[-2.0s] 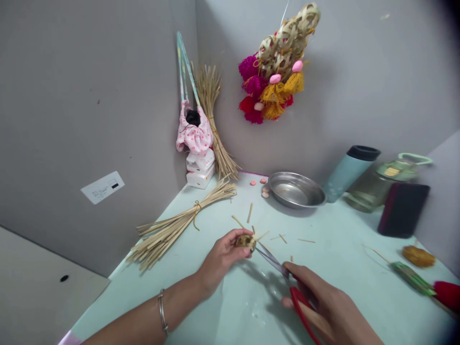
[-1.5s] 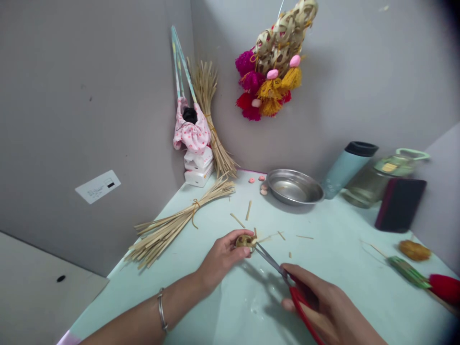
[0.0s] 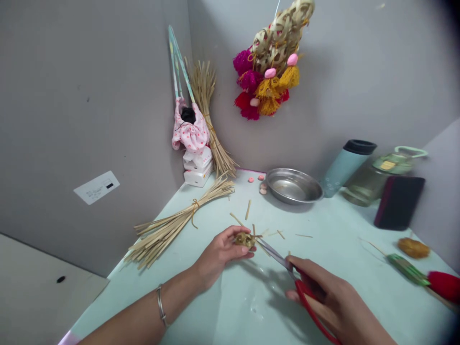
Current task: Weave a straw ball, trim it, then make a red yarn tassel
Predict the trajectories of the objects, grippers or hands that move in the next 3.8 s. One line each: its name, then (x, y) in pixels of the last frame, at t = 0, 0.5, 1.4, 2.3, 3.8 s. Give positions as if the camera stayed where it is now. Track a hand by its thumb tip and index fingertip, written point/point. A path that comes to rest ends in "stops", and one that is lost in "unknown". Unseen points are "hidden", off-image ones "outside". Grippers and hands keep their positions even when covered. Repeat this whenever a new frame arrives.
woven straw ball: (245, 241) (251, 251) (251, 254) (245, 242) (250, 255)
red-handled scissors: (295, 274) (289, 274) (288, 277) (286, 278) (285, 283)
left hand: (251, 249)/(249, 233) (260, 269)/(255, 242) (261, 270)/(256, 247) (246, 243)/(245, 231) (260, 265)/(252, 247)
right hand: (289, 287)/(285, 264) (286, 286)/(280, 260) (285, 280)/(280, 260) (278, 286)/(276, 264) (275, 290)/(270, 269)

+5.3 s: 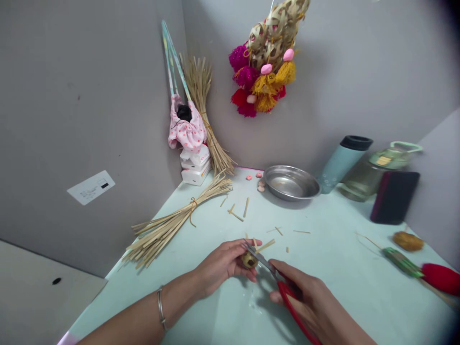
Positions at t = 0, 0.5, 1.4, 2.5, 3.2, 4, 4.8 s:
woven straw ball: (249, 259) (250, 251) (248, 254) (268, 274) (268, 271) (266, 270) (243, 255)
red-handled scissors: (281, 281) (289, 268) (285, 270) (287, 268) (290, 266) (288, 267) (276, 276)
left hand: (249, 246)/(262, 246) (250, 246)/(255, 235) (261, 271)/(257, 242) (274, 300)/(267, 251) (270, 290)/(269, 258) (273, 289)/(267, 258) (268, 277)/(256, 249)
right hand: (269, 290)/(264, 273) (276, 273)/(275, 255) (275, 278)/(274, 252) (272, 271)/(268, 252) (275, 262)/(271, 250) (277, 261)/(270, 247) (268, 287)/(267, 258)

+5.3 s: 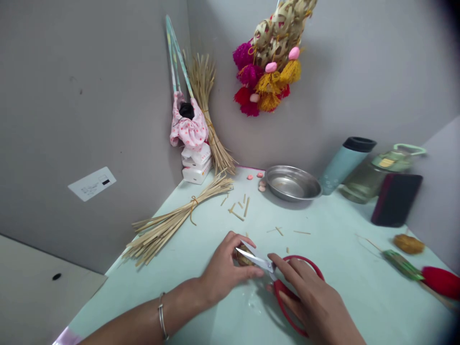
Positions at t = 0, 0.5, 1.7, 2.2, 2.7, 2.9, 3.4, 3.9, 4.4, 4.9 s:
woven straw ball: (243, 256) (258, 267) (252, 259) (253, 262) (254, 261) (254, 260) (252, 259) (266, 272) (270, 273) (272, 269)
red-handled scissors: (280, 275) (287, 273) (285, 275) (286, 276) (288, 276) (288, 277) (294, 272) (289, 270) (289, 268) (292, 268)
left hand: (267, 276)/(255, 250) (274, 293)/(261, 258) (269, 280)/(258, 253) (268, 285)/(261, 255) (267, 282)/(261, 257) (268, 279)/(261, 256) (267, 276)/(263, 252) (273, 298)/(264, 251) (271, 296)/(273, 257) (270, 281)/(268, 254)
right hand: (279, 282)/(269, 258) (274, 272)/(271, 254) (274, 292)/(273, 259) (282, 282)/(275, 258) (285, 282)/(275, 257) (286, 281)/(276, 258) (281, 275)/(279, 257) (273, 271)/(272, 252) (275, 269)/(271, 250) (272, 275)/(280, 245)

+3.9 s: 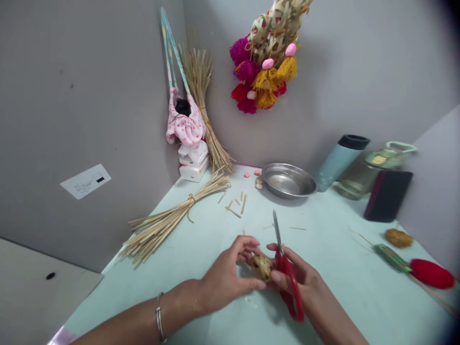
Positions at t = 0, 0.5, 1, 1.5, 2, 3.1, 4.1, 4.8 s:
woven straw ball: (262, 267) (266, 268) (268, 264) (265, 261) (264, 265) (260, 258) stops
left hand: (268, 291)/(260, 247) (267, 290)/(269, 253) (266, 276)/(264, 250) (261, 262)/(259, 249) (262, 267)/(260, 261) (258, 264)/(258, 256) (256, 266)/(255, 265) (257, 263)/(252, 258)
right hand: (269, 266)/(268, 248) (271, 263)/(267, 245) (268, 270)/(276, 241) (269, 268)/(275, 240) (264, 278)/(271, 246) (269, 263)/(273, 245) (268, 265)/(276, 246) (272, 263)/(279, 241)

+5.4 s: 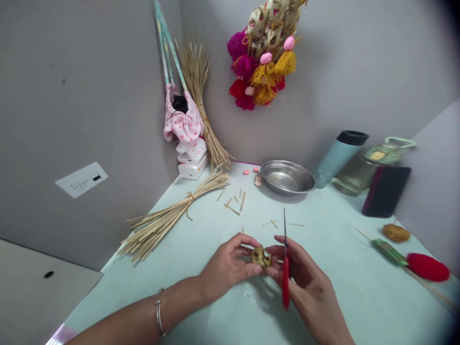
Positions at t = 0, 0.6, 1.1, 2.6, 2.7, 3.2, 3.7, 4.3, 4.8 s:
woven straw ball: (261, 258) (249, 249) (252, 249) (260, 269) (262, 269) (252, 250) (248, 249) (249, 243) (340, 280)
red-handled scissors: (285, 263) (273, 269) (286, 265) (285, 261) (288, 261) (288, 261) (284, 261) (317, 244) (429, 325)
left hand: (265, 270)/(259, 249) (252, 245)/(254, 238) (250, 244)/(256, 239) (272, 292)/(268, 258) (272, 298)/(267, 254) (247, 236)/(261, 249) (237, 228)/(263, 257) (246, 249)/(241, 226) (258, 242)/(251, 217)
right hand: (269, 262)/(275, 240) (263, 280)/(262, 248) (270, 265)/(269, 248) (271, 256)/(267, 244) (270, 254)/(268, 244) (271, 251)/(267, 244) (271, 251)/(265, 246) (322, 249)/(317, 246) (292, 249)/(291, 231)

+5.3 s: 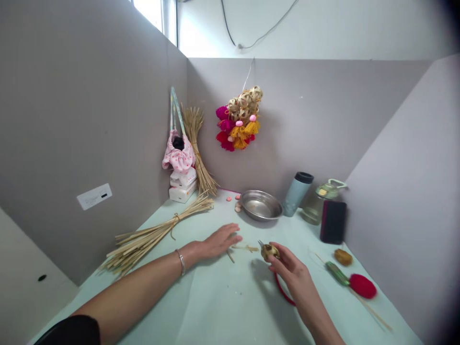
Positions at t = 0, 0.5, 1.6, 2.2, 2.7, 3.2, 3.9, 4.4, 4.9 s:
woven straw ball: (270, 253) (259, 248) (273, 255) (273, 255) (273, 255) (273, 255) (283, 273) (253, 236) (239, 234)
red-handled scissors: (279, 279) (279, 279) (278, 269) (301, 253) (307, 255) (313, 258) (304, 264) (285, 257) (277, 257)
straw clippings: (237, 249) (234, 249) (248, 289) (262, 309) (249, 291) (263, 322) (263, 322) (263, 322) (256, 320)
left hand: (236, 235)/(235, 225) (235, 224)/(232, 213) (260, 312)/(268, 289) (274, 304)/(272, 269) (245, 287)/(240, 252) (248, 266)/(256, 270) (282, 285)/(284, 263) (257, 245)/(256, 229) (252, 306)/(257, 277)
right hand: (267, 251)/(267, 244) (269, 251)/(262, 244) (287, 282)/(283, 271) (302, 253)/(303, 245) unknown

